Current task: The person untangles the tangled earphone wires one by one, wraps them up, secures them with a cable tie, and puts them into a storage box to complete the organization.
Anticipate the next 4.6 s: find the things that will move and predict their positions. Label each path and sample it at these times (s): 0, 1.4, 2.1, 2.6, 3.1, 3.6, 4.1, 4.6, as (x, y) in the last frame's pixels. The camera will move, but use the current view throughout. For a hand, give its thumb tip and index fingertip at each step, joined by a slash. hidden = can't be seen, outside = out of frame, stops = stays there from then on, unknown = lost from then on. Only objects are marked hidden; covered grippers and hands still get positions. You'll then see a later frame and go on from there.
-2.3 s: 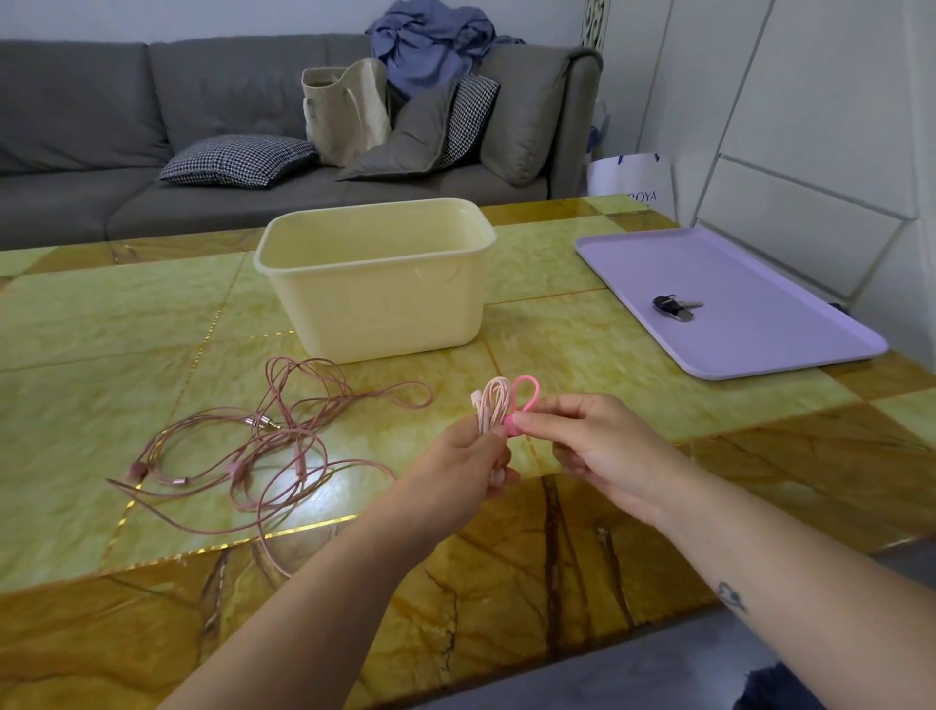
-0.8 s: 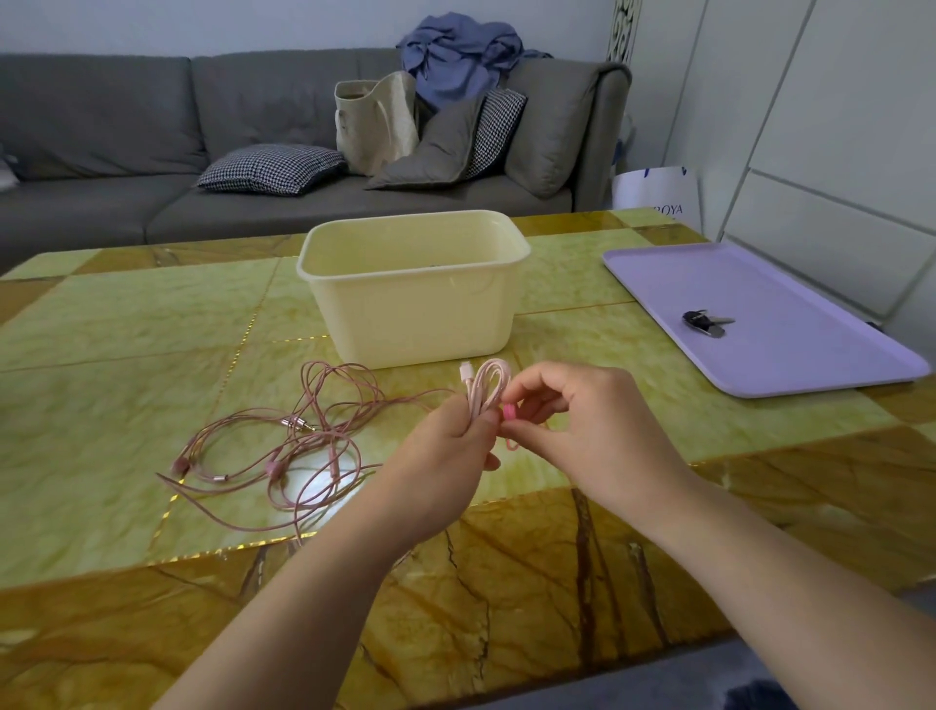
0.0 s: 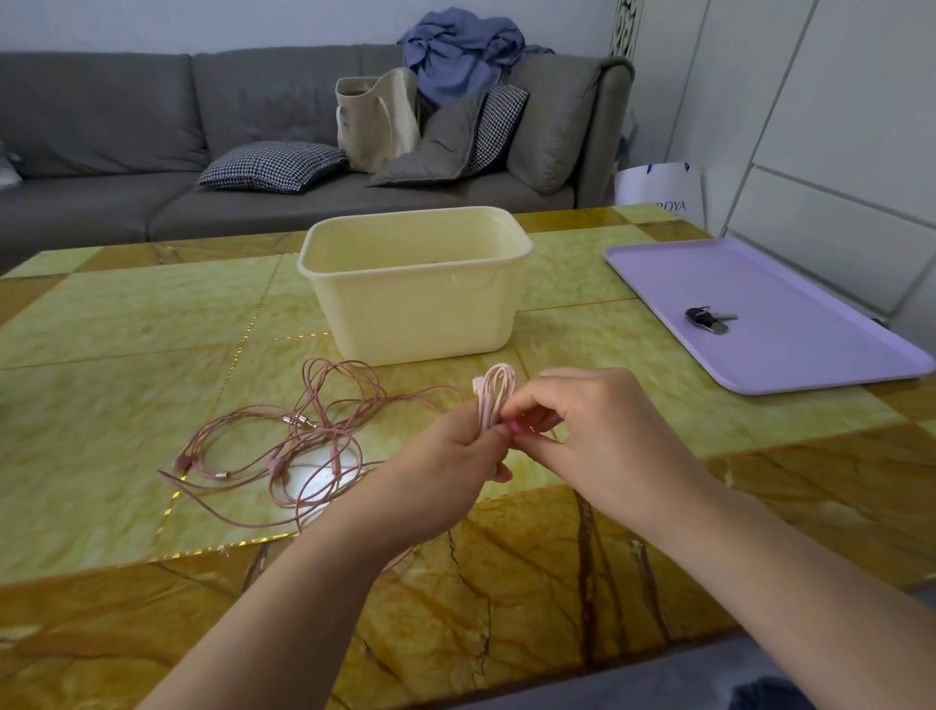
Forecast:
pale pink coiled earphones: (494, 398) hidden (475, 404) (514, 395) (575, 490) (495, 440) (491, 367) (527, 401)
bright pink magnetic cable tie: (515, 426) (452, 428) (471, 398) (512, 403) (554, 479) (501, 413) (487, 377) (501, 404)
left hand: (509, 416)/(524, 442) (502, 465)/(521, 482) (476, 382)/(491, 407) (508, 388)/(525, 424) (571, 471)/(565, 492) (507, 415)/(519, 433) (466, 359)/(498, 368) (507, 385)/(505, 412)
right hand: (506, 441)/(497, 423) (474, 417)/(461, 431) (479, 407)/(458, 372) (545, 433)/(533, 431) (548, 454)/(540, 442) (498, 413)/(492, 416) (511, 410)/(496, 388) (503, 411)/(503, 385)

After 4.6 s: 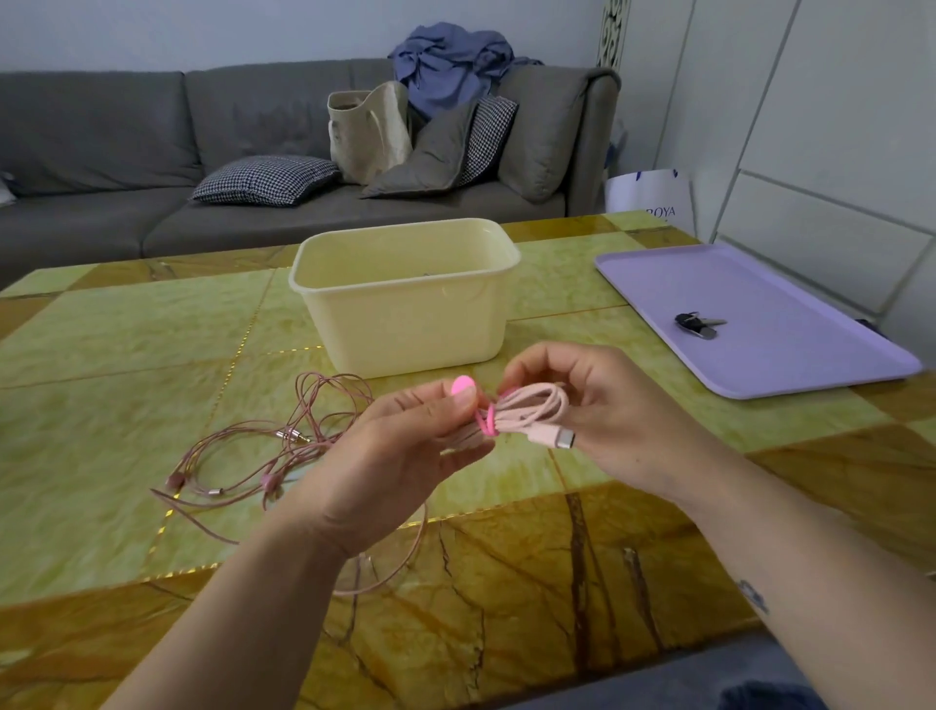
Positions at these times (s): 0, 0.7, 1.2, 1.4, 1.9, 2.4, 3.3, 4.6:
pale pink coiled earphones: (512, 414) (492, 437) (483, 404) (490, 396) (459, 396) (482, 413) (475, 420) hidden
bright pink magnetic cable tie: (487, 417) (469, 445) (478, 432) (481, 428) (487, 419) (502, 407) (497, 410) hidden
left hand: (491, 399)/(492, 425) (488, 435)/(511, 450) (508, 411)/(525, 402) (501, 403)/(516, 412) (470, 394)/(481, 417) (483, 403)/(506, 410) (482, 405)/(505, 422) (285, 495)/(295, 485)
right hand: (491, 423)/(490, 399) (476, 462)/(475, 443) (490, 426)/(485, 425) (490, 427)/(493, 425) (485, 428)/(490, 430) (492, 418)/(496, 393) (490, 420)/(477, 403) (320, 555)/(296, 530)

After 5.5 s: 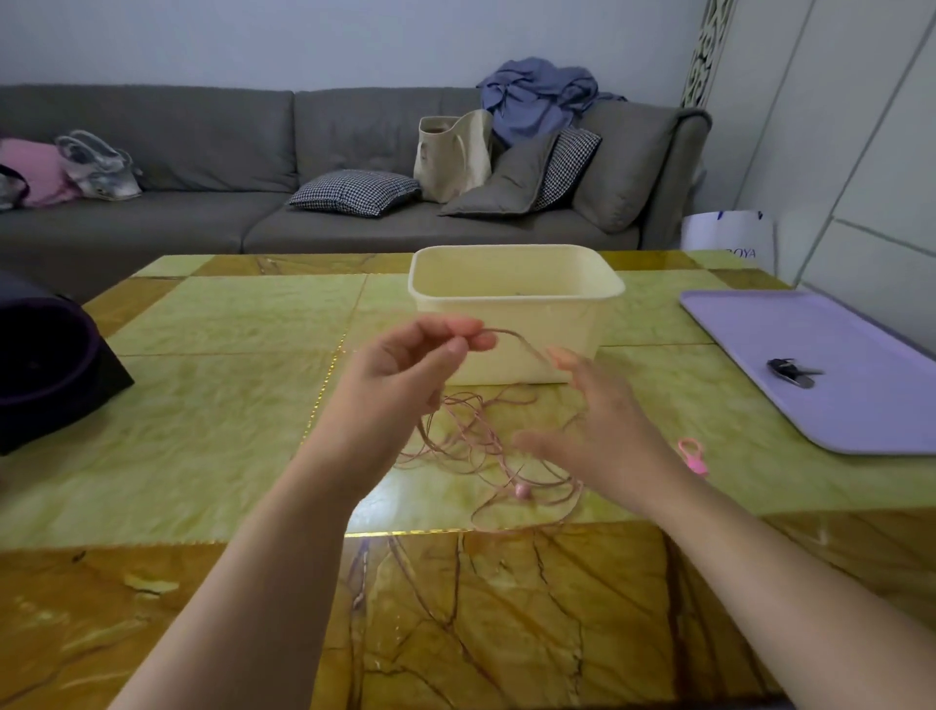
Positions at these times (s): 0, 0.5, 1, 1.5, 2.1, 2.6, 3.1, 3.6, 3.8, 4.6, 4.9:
tangled dusty rose earphones: (480, 442) (502, 444) (531, 463) (501, 421) (504, 411) (536, 437) (552, 445) (559, 535) (561, 537) (546, 464) (517, 439)
left hand: (458, 344)/(480, 330) (353, 327)/(359, 307) (493, 396)/(495, 370) (439, 365)/(467, 354) (281, 351)/(336, 340) (390, 387)/(379, 356) (494, 417)/(528, 354) (541, 410)/(532, 405) (553, 509)/(541, 502) (526, 506)/(513, 503) (483, 407)/(490, 416)
right hand: (510, 430)/(543, 343) (667, 355)/(645, 369) (616, 347)/(576, 409) (740, 323)/(686, 331) (675, 351)/(654, 382) (703, 316)/(639, 327) (639, 319)/(568, 349) (528, 525)/(504, 428) (548, 529)/(521, 498) (603, 373)/(614, 406) (577, 388)/(573, 390)

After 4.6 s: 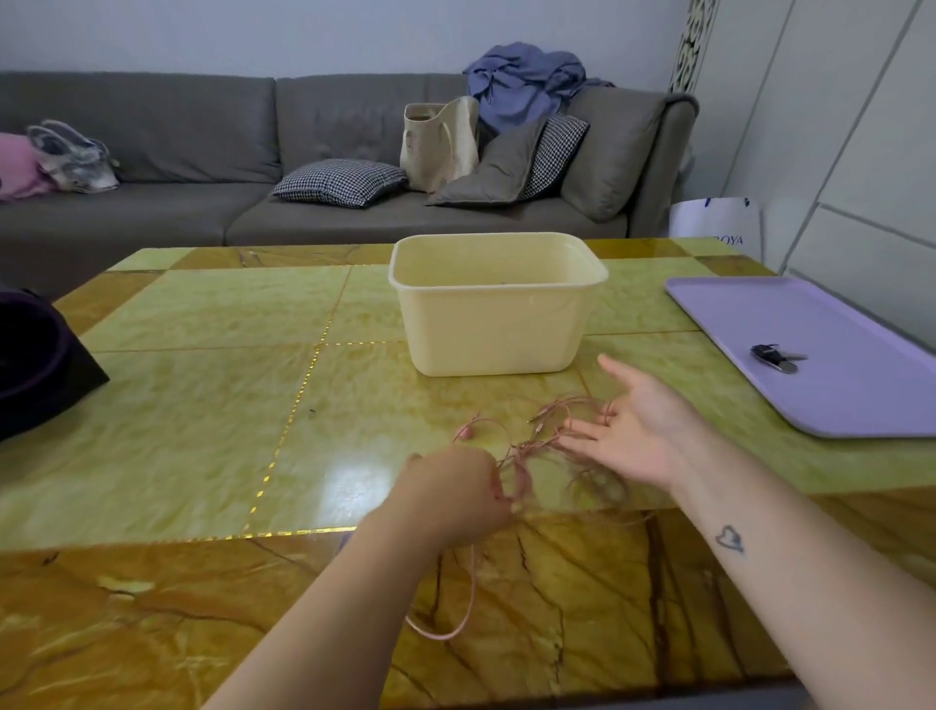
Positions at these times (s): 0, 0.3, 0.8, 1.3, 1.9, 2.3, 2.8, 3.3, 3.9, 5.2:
tangled dusty rose earphones: (526, 454) (494, 430) (506, 438) (526, 441) (555, 450) (566, 461) (528, 428) (529, 443) (529, 434) (480, 414)
left hand: (508, 496)/(496, 494) (463, 399)/(469, 407) (462, 377)/(475, 387) (478, 382)/(490, 392) (493, 360)/(496, 354) (515, 378)/(520, 394) (407, 301)/(442, 324) (510, 407)/(524, 402) (499, 380)/(528, 395) (385, 330)/(388, 335)
right hand: (585, 361)/(598, 395) (557, 377)/(554, 379) (596, 377)/(637, 424) (573, 392)/(584, 444) (536, 375)/(537, 378) (531, 419)/(522, 409) (558, 382)/(544, 387) (543, 375)/(543, 377) (535, 384)/(539, 382) (666, 344)/(635, 340)

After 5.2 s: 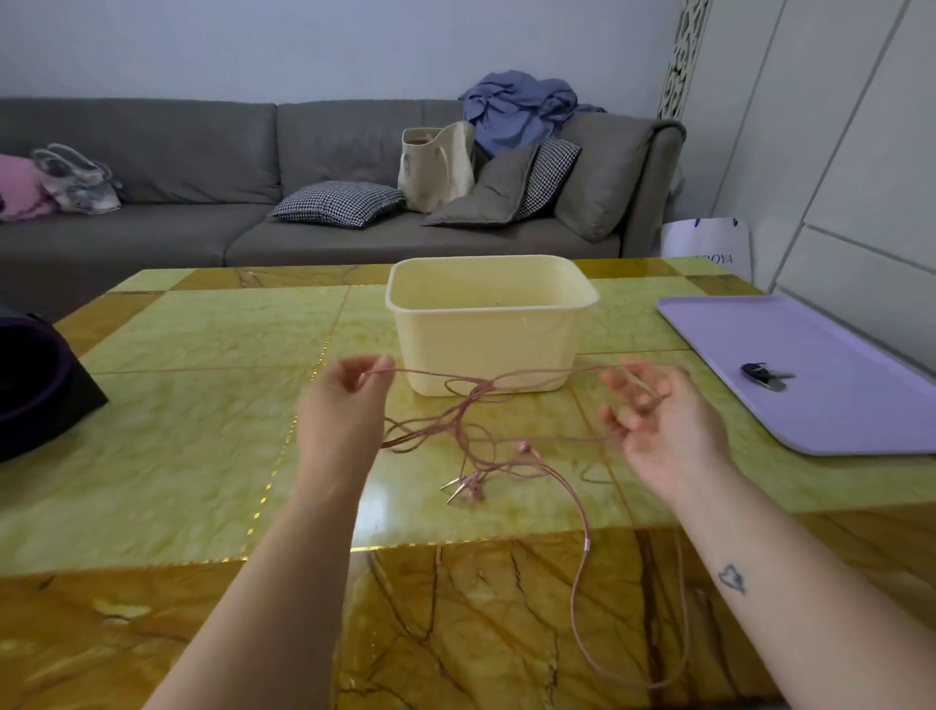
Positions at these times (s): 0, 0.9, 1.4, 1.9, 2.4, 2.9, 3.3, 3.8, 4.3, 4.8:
tangled dusty rose earphones: (475, 435) (384, 443) (359, 454) (385, 497) (335, 461) (360, 483) (374, 481) (343, 486) (306, 467) (373, 438)
left hand: (382, 353)/(386, 358) (232, 355)/(291, 346) (366, 370)/(341, 356) (357, 435)/(386, 395) (423, 471)/(447, 451) (333, 428)/(372, 401) (352, 418)/(388, 392) (312, 407)/(347, 410) (244, 396)/(279, 396) (310, 439)/(342, 453)
right hand: (656, 365)/(625, 362) (640, 365)/(613, 391) (571, 401)/(592, 394) (504, 469)/(517, 468) (525, 431)/(522, 441) (664, 366)/(653, 352) (606, 391)/(589, 395) (454, 459)/(439, 417) (407, 419)/(418, 421) (406, 313)/(405, 334)

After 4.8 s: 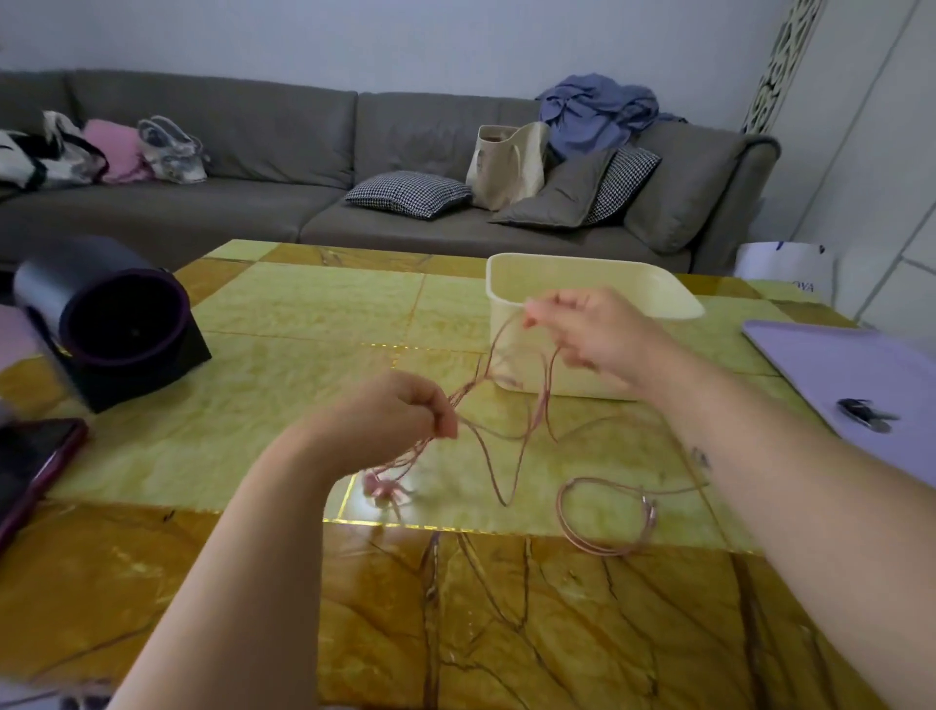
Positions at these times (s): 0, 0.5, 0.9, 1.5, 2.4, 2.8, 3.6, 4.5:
tangled dusty rose earphones: (483, 425) (539, 407) (472, 405) (433, 434) (441, 450) (443, 447) (467, 474) (493, 362)
left hand: (421, 417)/(454, 435) (525, 338)/(547, 308) (455, 310)/(484, 304) (395, 329)/(417, 326) (424, 335)/(444, 333) (438, 377)/(457, 367) (478, 360)/(462, 418) (349, 336)/(354, 317)
right hand: (524, 306)/(523, 327) (538, 231)/(535, 252) (620, 251)/(622, 264) (629, 451)/(637, 468) (484, 362)/(471, 378) (615, 310)/(596, 321) (505, 429)/(545, 389) (647, 311)/(639, 327)

